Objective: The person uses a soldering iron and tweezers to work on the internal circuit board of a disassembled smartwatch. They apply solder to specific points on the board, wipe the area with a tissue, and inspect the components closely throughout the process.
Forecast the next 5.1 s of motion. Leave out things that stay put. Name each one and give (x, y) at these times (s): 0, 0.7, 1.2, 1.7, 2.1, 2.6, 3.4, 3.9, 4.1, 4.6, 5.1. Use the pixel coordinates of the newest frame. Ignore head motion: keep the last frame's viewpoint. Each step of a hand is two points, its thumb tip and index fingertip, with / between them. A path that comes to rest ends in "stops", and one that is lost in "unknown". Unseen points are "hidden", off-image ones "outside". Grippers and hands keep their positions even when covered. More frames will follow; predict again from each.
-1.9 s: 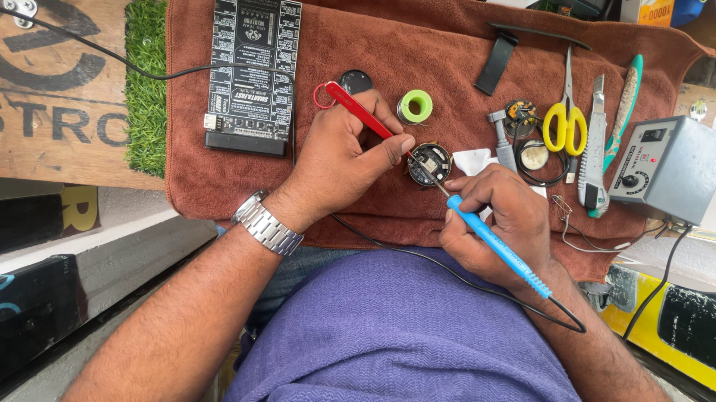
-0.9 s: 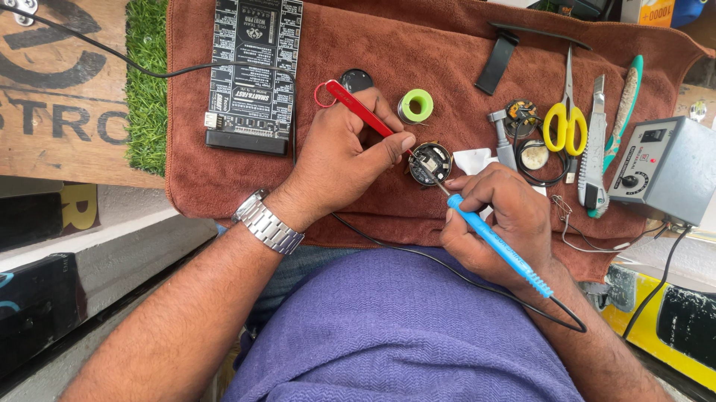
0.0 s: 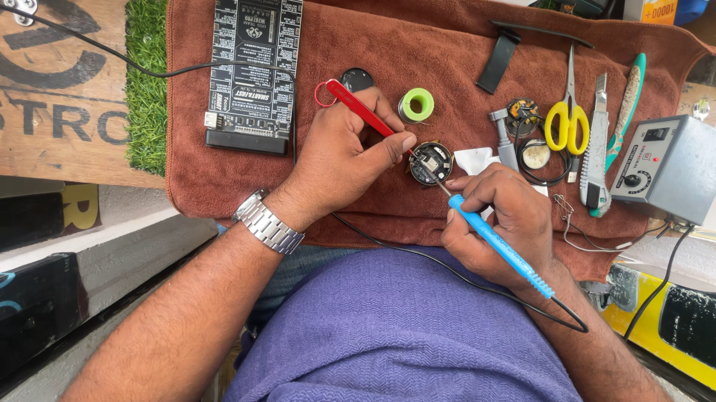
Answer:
blue soldering iron: (488, 234) (519, 252) (519, 180) (520, 181) (526, 184) (542, 182) (517, 180) (517, 179) (517, 178) (517, 180) (555, 204)
red tweezers: (366, 116) (362, 105) (365, 104) (367, 103) (365, 100) (384, 95) (382, 95) (383, 94) (382, 94) (383, 94) (373, 94)
left hand: (412, 139)/(397, 135) (400, 126)/(388, 119) (400, 128)/(411, 105) (400, 128)/(414, 101) (398, 123)/(408, 100) (405, 120)/(403, 95) (406, 122)/(403, 93) (405, 122)/(401, 94) (405, 121)/(402, 93) (405, 122)/(402, 95) (410, 115)/(409, 97)
right hand: (450, 208)/(468, 206) (478, 217)/(505, 216) (488, 162)/(502, 161) (489, 162)/(504, 160) (498, 163)/(514, 163) (516, 162)/(531, 157) (485, 166)/(502, 159) (486, 166)/(504, 158) (487, 167)/(503, 159) (488, 167)/(503, 157) (524, 191)/(540, 186)

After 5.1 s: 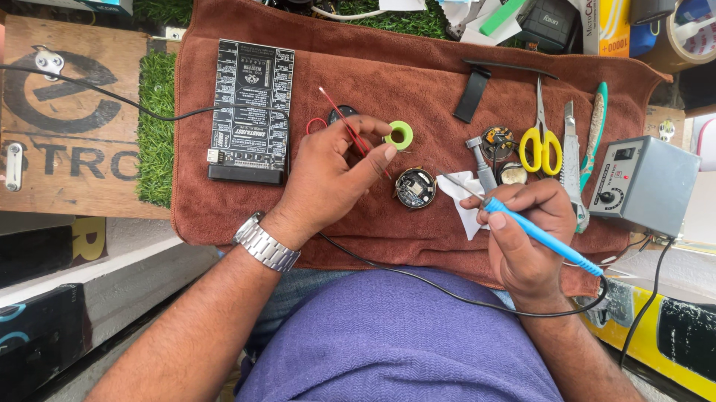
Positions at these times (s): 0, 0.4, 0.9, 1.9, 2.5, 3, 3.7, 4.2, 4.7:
blue soldering iron: (525, 226) (522, 235) (510, 246) (485, 242) (485, 240) (483, 239) (482, 239) (482, 240) (489, 245)
red tweezers: (355, 134) (341, 134) (353, 151) stops
left hand: (389, 151)/(387, 135) (380, 158)/(380, 124) (389, 176)/(383, 168) stops
right hand: (496, 215)/(511, 209) (492, 225)/(506, 221) (476, 234)/(494, 230) (447, 227)/(465, 221) (448, 226)/(465, 220) (447, 225)/(463, 218) (446, 226)/(463, 217) (446, 225)/(464, 217) (450, 229)/(468, 223)

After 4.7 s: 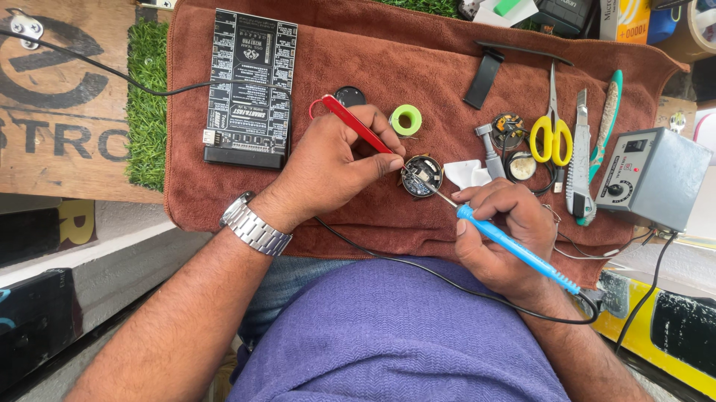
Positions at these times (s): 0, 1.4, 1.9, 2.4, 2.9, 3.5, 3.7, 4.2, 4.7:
blue soldering iron: (500, 238) (565, 261) (515, 275) (504, 268) (502, 264) stops
red tweezers: (364, 133) (366, 115) (391, 140) stops
left hand: (401, 161)/(393, 152) (382, 145)/(386, 141) (403, 165)/(410, 145) (407, 166)/(414, 150) stops
right hand: (460, 220)/(479, 215) (527, 235)/(551, 233) (472, 248)/(493, 244) (461, 242)/(482, 238) (460, 241)/(481, 235) stops

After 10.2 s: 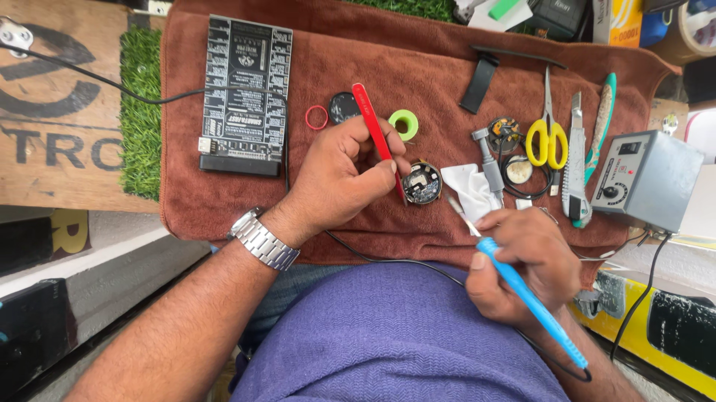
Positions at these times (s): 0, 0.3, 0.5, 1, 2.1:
blue soldering iron: (518, 286) (555, 278) (561, 282) (514, 271) hidden
red tweezers: (379, 140) (387, 146) (408, 147) hidden (378, 160)
left hand: (391, 168)/(399, 151) (393, 170)/(408, 157) (403, 177)/(412, 153) (459, 251)/(488, 226) unknown
right hand: (480, 251)/(503, 249) (520, 249)/(565, 246) (525, 250)/(566, 248) (474, 235)/(507, 231) (471, 206)/(526, 181)

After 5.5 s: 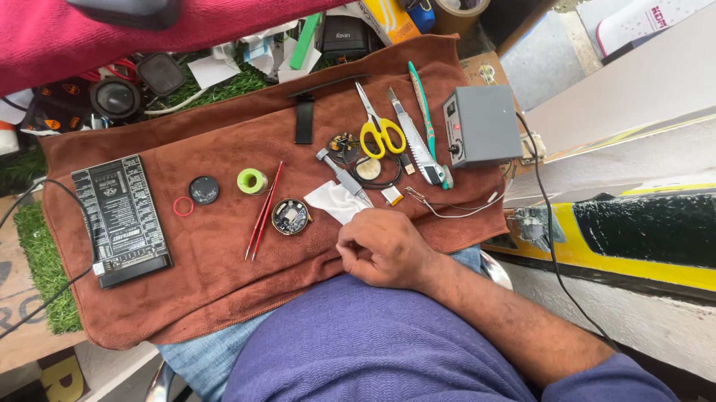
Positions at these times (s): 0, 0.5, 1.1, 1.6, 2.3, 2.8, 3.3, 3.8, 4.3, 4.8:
thin gray wire with metal clips: (447, 216) (447, 216) (446, 217) (429, 217) (427, 216) (425, 216) (422, 219) (420, 213) stops
right hand: (343, 247)/(348, 243) (346, 250)/(349, 246) (431, 206)/(434, 193) (416, 215)/(421, 209) (411, 219)/(418, 205) (411, 218)/(415, 211) (409, 220)/(408, 209) (426, 212)/(417, 205) stops

